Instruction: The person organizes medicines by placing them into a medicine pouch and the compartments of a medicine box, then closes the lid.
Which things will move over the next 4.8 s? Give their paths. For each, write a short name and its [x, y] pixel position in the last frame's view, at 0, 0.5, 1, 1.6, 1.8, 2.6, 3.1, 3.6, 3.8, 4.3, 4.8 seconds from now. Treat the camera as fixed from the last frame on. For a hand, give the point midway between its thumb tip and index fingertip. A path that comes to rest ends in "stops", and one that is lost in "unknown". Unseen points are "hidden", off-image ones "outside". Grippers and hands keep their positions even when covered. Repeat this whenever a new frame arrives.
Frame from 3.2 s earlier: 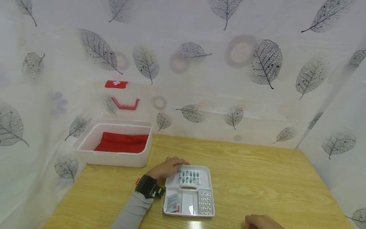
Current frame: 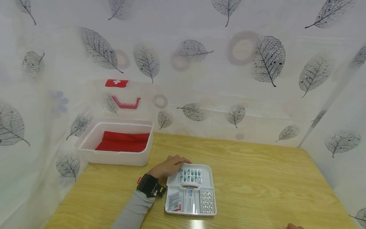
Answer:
white compartment tray: [190, 190] [190, 190] [190, 190] [190, 190] [190, 190] [190, 190] [190, 190] [190, 190] [190, 190] [190, 190] [172, 182]
flat white and blue medicine packet: hidden hidden [265, 227] [221, 210] [212, 204] [189, 201] [189, 199] [112, 130] stops
left hand: [187, 164] [187, 164] [186, 165] [186, 164] [186, 164] [187, 164] [186, 164] [187, 163] [190, 169] [184, 188] [164, 181]

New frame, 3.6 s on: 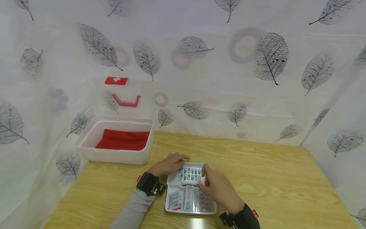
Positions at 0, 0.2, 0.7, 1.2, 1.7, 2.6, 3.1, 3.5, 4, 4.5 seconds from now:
white compartment tray: [190, 188] [190, 188] [190, 189] [172, 181] [127, 147] [105, 129] [104, 130] [101, 127] stops
left hand: [187, 161] [190, 167] [185, 187] [164, 180] [117, 147] [100, 130] [100, 131] [97, 129] [100, 131] [100, 131]
right hand: [200, 183] [206, 182] [211, 187] [195, 166] [158, 156] [141, 159] stops

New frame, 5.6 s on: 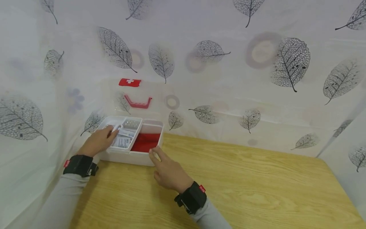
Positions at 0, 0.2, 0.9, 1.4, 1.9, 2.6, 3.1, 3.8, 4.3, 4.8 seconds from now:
white compartment tray: [120, 133] [120, 133] [205, 182] stops
first aid box with clear hinged lid: [130, 142] [130, 142] [131, 144] [146, 156] [161, 171] [182, 184] [198, 187] [214, 189] stops
left hand: [114, 134] [113, 131] [100, 129] [112, 140] [124, 152] [146, 158] [165, 155] [179, 145] [182, 148] [182, 150]
right hand: [151, 162] [152, 162] [154, 163] [172, 162] [194, 166] [221, 184] [236, 193] [255, 172] [256, 163] [256, 162]

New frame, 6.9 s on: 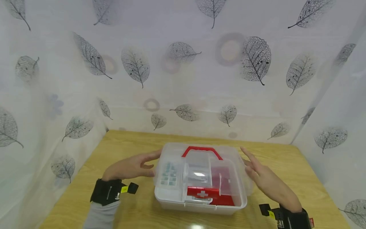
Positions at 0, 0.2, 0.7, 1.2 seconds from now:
left hand: [161, 160] [162, 162] [164, 162] [194, 187]

